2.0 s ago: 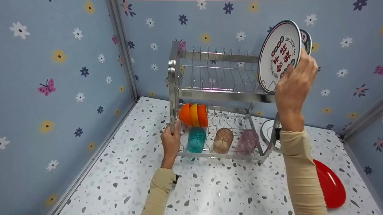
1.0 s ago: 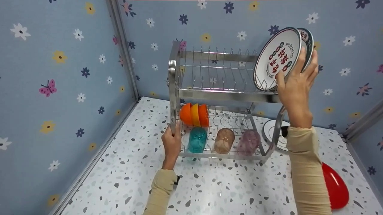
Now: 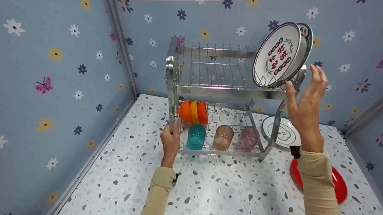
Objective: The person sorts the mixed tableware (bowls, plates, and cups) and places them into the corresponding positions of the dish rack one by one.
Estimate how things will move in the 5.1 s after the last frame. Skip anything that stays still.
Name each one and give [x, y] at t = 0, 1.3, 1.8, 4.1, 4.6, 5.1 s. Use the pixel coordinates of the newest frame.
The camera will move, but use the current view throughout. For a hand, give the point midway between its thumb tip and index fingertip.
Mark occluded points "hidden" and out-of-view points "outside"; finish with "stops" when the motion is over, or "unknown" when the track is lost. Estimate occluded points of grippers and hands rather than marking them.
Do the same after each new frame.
red plate: [335, 183] [335, 183] [335, 183] [322, 180] [319, 179] [317, 178]
right hand: [295, 72] [318, 121] [328, 137] [330, 190] unknown

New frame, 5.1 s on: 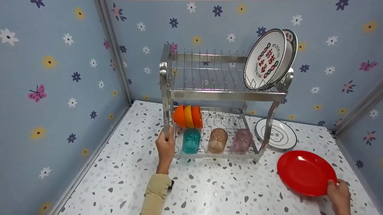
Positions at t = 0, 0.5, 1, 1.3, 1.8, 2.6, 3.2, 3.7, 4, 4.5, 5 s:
red plate: [307, 174] [306, 172] [305, 166] [306, 161] [312, 149] [315, 136] [314, 123] [313, 114] [310, 108] [307, 98] [303, 84]

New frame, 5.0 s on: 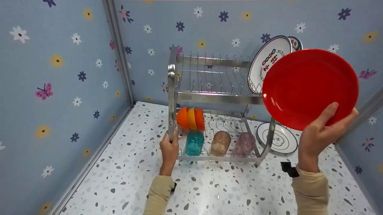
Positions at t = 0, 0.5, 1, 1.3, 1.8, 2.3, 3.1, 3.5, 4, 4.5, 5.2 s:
red plate: [311, 90] [307, 81] [300, 72] [295, 67] [284, 60] [271, 61] [266, 62] [264, 64] [262, 65] stops
right hand: [333, 98] [329, 89] [319, 79] [311, 74] [293, 65] [279, 62] [274, 63] [271, 62] [271, 63] [270, 64] [276, 69]

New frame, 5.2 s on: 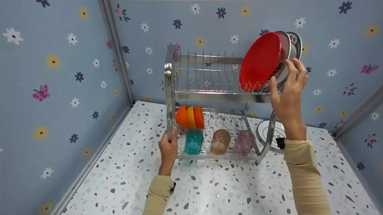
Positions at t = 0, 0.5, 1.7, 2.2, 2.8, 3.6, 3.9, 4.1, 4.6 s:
right hand: [274, 66] [273, 69] [306, 96] [309, 105] [310, 116] [303, 130] [301, 132] [299, 134] [294, 137]

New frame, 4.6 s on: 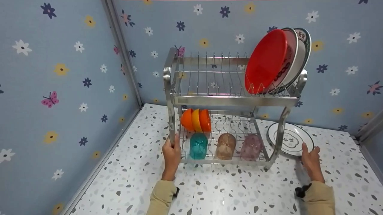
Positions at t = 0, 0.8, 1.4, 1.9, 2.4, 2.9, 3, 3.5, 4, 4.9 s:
white plate with black characters: [290, 140] [290, 140] [292, 140] [296, 142] [304, 143] [312, 144] [314, 144] [317, 144] [315, 144] [289, 149]
left hand: [174, 138] [174, 138] [174, 138] [174, 138] [174, 137] [174, 137] [174, 137] [172, 133] [170, 131] [186, 136]
right hand: [308, 142] [301, 149] [308, 149] [315, 151] [324, 154] [331, 155] [332, 155] [333, 151] [332, 147] [310, 142]

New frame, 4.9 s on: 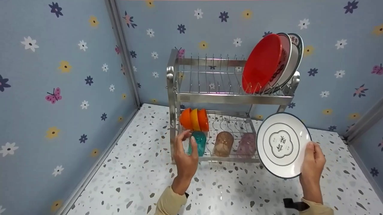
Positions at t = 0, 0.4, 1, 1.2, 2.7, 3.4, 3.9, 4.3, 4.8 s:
white plate with black characters: [283, 145] [275, 148] [258, 155] [254, 157] [251, 153] [250, 142] [259, 130] [264, 121] [269, 104]
left hand: [187, 133] [201, 137] [229, 156] [237, 166] [238, 164] [240, 155] [248, 145] [254, 138] [262, 126]
right hand: [302, 139] [295, 137] [279, 138] [276, 138] [275, 133] [273, 129] [269, 126] [268, 126] [265, 133]

